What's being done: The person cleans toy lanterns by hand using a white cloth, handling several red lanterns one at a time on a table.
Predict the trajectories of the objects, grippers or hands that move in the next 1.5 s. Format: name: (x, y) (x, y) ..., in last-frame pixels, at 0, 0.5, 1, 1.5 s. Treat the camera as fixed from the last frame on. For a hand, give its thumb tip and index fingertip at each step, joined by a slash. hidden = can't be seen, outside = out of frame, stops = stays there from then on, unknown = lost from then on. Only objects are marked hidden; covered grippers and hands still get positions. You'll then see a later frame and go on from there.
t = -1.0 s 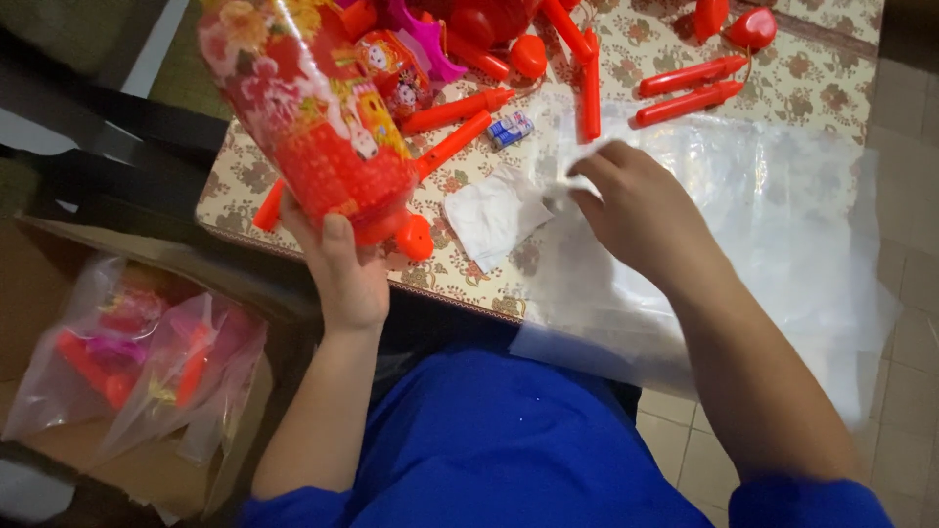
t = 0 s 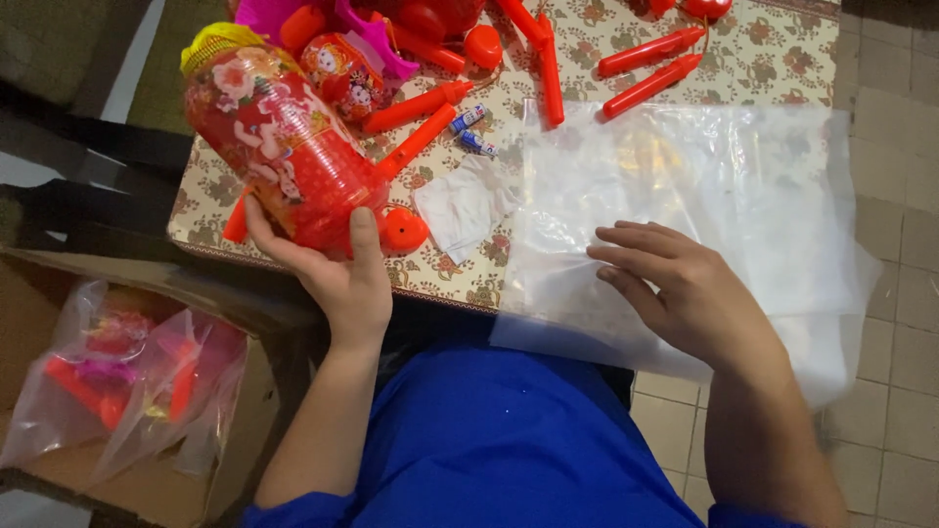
large red printed lantern with yellow trim: (286, 147) (305, 175) stops
clear plastic bag: (675, 227) (684, 236) (624, 236) (543, 227)
left hand: (373, 204)/(243, 194) (429, 244)/(370, 232) (480, 294)/(447, 212) (378, 242)/(368, 208)
right hand: (604, 274)/(590, 253) (598, 275)/(593, 268) (534, 292)/(531, 277) (670, 226)/(724, 179)

